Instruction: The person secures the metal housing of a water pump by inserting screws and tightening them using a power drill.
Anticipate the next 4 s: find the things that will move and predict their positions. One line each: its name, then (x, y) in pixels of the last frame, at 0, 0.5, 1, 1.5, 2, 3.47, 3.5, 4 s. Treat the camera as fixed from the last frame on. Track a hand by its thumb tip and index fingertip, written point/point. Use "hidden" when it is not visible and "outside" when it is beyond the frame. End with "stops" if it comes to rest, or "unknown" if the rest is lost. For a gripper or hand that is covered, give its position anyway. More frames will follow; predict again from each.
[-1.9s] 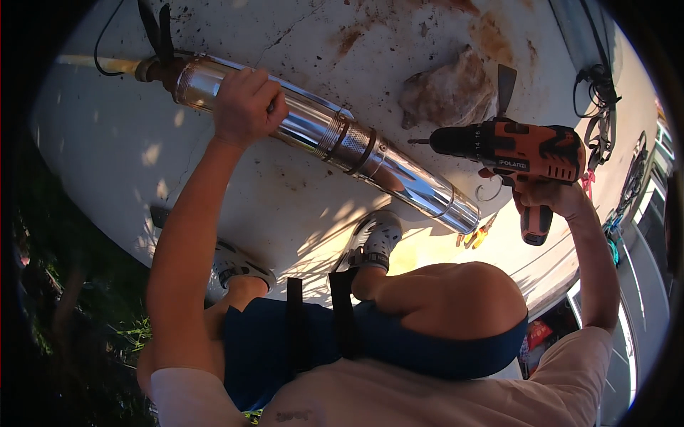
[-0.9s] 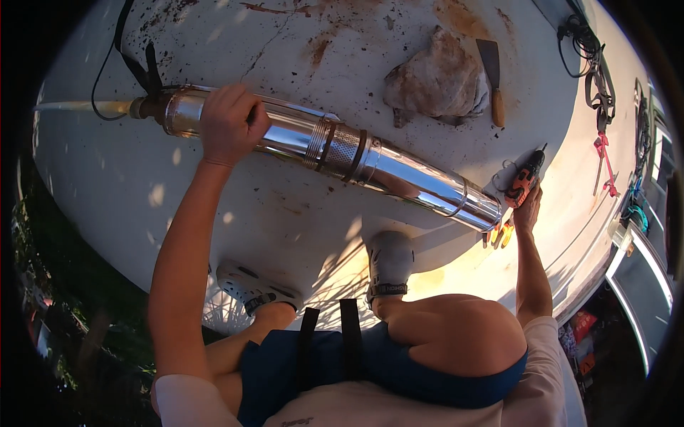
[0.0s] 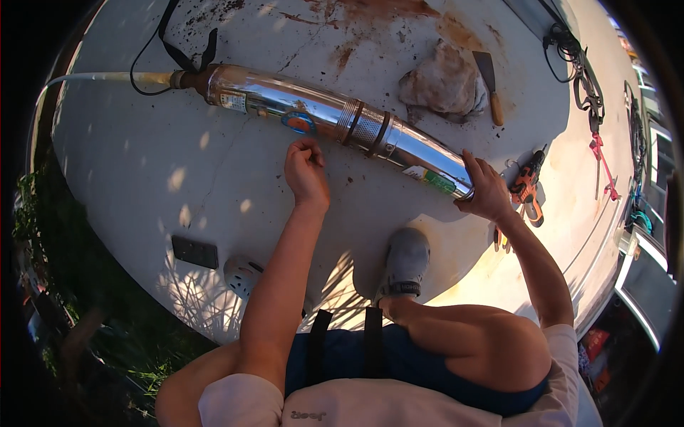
stainless steel water pump: (353, 121) (354, 122) (350, 122) (358, 128) (358, 128) (335, 167) (335, 169) (333, 173)
small metal screw: hidden hidden (373, 203) (408, 204) hidden hidden hidden (377, 159)
left hand: (307, 150)/(311, 141) (359, 199)/(368, 188) (376, 207)/(374, 198) (405, 193)/(404, 195) (366, 131)/(364, 89) (277, 168)/(297, 129) (276, 169)/(295, 130) (271, 170)/(291, 135)
right hand: (463, 201)/(467, 150) (463, 203)/(467, 152) (459, 203)/(466, 152) (413, 212)/(413, 198) (496, 157)/(498, 159) (478, 203)/(480, 202) (477, 197)/(479, 196) (388, 166)/(388, 162)

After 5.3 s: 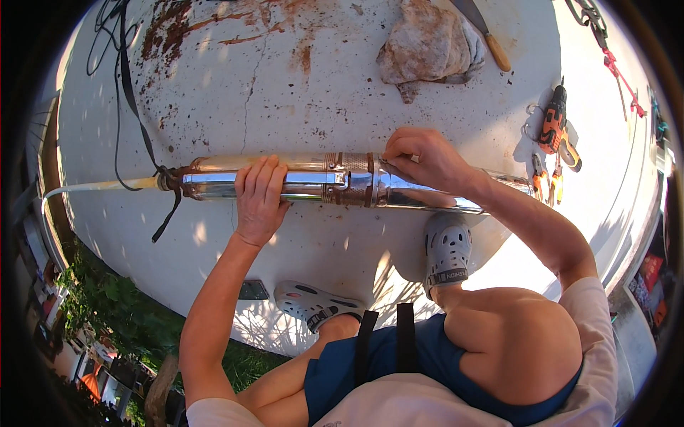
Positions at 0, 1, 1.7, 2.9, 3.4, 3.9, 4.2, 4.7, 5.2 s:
orange and black cordless drill: (554, 124) (554, 124) (547, 119) (445, 66) stops
right hand: (393, 162)/(389, 156) (447, 133)/(440, 121) (546, 132)/(557, 114) (479, 101)/(460, 100) (474, 104)/(464, 105) (471, 98)/(457, 101) (475, 97)/(462, 105) stops

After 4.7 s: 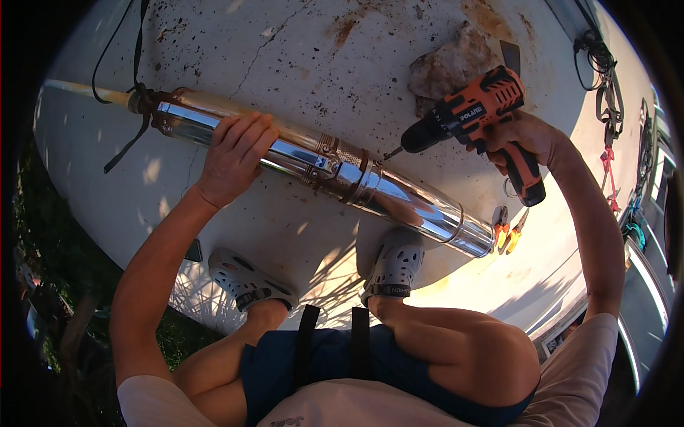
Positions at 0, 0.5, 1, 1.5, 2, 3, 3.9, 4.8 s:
stainless steel water pump: (333, 169) (332, 167) (334, 166) (334, 168) (335, 167) (337, 166) (333, 163) (339, 156)
orange and black cordless drill: (477, 108) (476, 108) (462, 93) (458, 91) (458, 91) (476, 82) (527, 195) (525, 200)
right hand: (489, 143)/(474, 142) (489, 147)/(471, 141) (484, 137)/(462, 128) (484, 137)/(463, 127) (484, 140)/(463, 127) (506, 128)/(474, 110) (527, 206)/(545, 192) (459, 242)/(492, 208)

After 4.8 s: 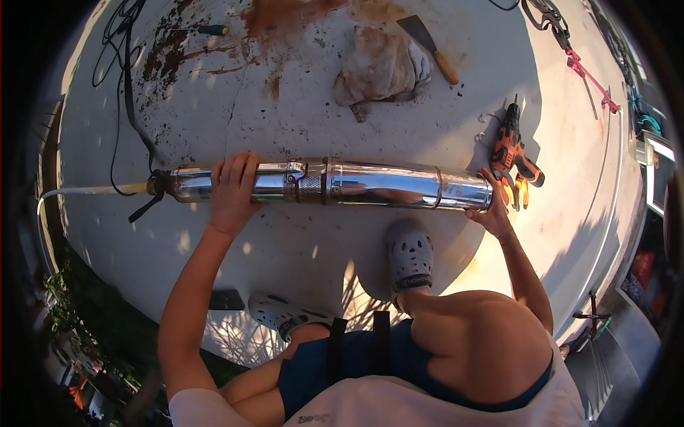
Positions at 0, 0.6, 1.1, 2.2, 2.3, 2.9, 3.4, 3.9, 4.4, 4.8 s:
stainless steel water pump: (315, 181) (314, 173) (317, 169) (323, 162) (328, 158) (299, 183) (307, 166) (302, 171) (288, 175) (292, 175)
left hand: (259, 196)/(256, 154) (254, 184)/(261, 141) (257, 182)/(270, 138) (245, 188)/(256, 169) (236, 182)/(262, 149) (213, 195)/(229, 181) (251, 157)/(256, 168) (250, 163)/(258, 175) (248, 156)/(247, 182) (249, 156)/(250, 184)
right hand: (463, 215)/(484, 170) (475, 187)/(481, 164) (495, 173)/(488, 160) (518, 174)/(505, 169) (528, 176)/(516, 171) (482, 194)/(460, 202) (475, 177)/(460, 188) (473, 173)/(459, 180) (451, 159)/(454, 147) (359, 233)/(351, 227)

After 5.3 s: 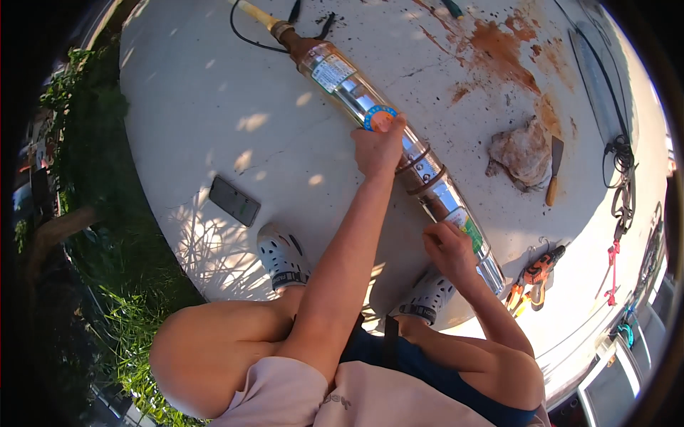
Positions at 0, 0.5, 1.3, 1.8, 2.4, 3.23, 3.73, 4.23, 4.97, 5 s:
stainless steel water pump: (414, 163) (423, 165) (429, 170) (429, 168) (426, 172) (428, 171) (427, 159) (426, 162) (437, 181) (431, 172)
orange and black cordless drill: (540, 269) (540, 269) (540, 269) (540, 269) (540, 269) (540, 269) (540, 269) (540, 269) (567, 326) (565, 322)
small metal screw: (425, 231) (429, 223) (436, 210) (431, 205) (429, 207) (437, 205) hidden hidden hidden hidden
left hand: (405, 117)/(376, 136) (418, 127)/(385, 146) (421, 123)/(386, 139) (416, 124)/(399, 137) (409, 127)/(395, 137) (393, 149)/(436, 142) (393, 145)/(432, 135) (387, 142)/(429, 128) (393, 151)/(431, 137) (396, 152)/(432, 139)
right hand: (428, 240)/(430, 233) (439, 222)/(439, 215) (437, 222)/(439, 214) (432, 218)/(430, 211) (431, 213)/(438, 207) (434, 214)/(441, 204) (442, 199)/(456, 191) (526, 277)/(537, 272) (545, 306)/(556, 303) (546, 315)/(551, 312)

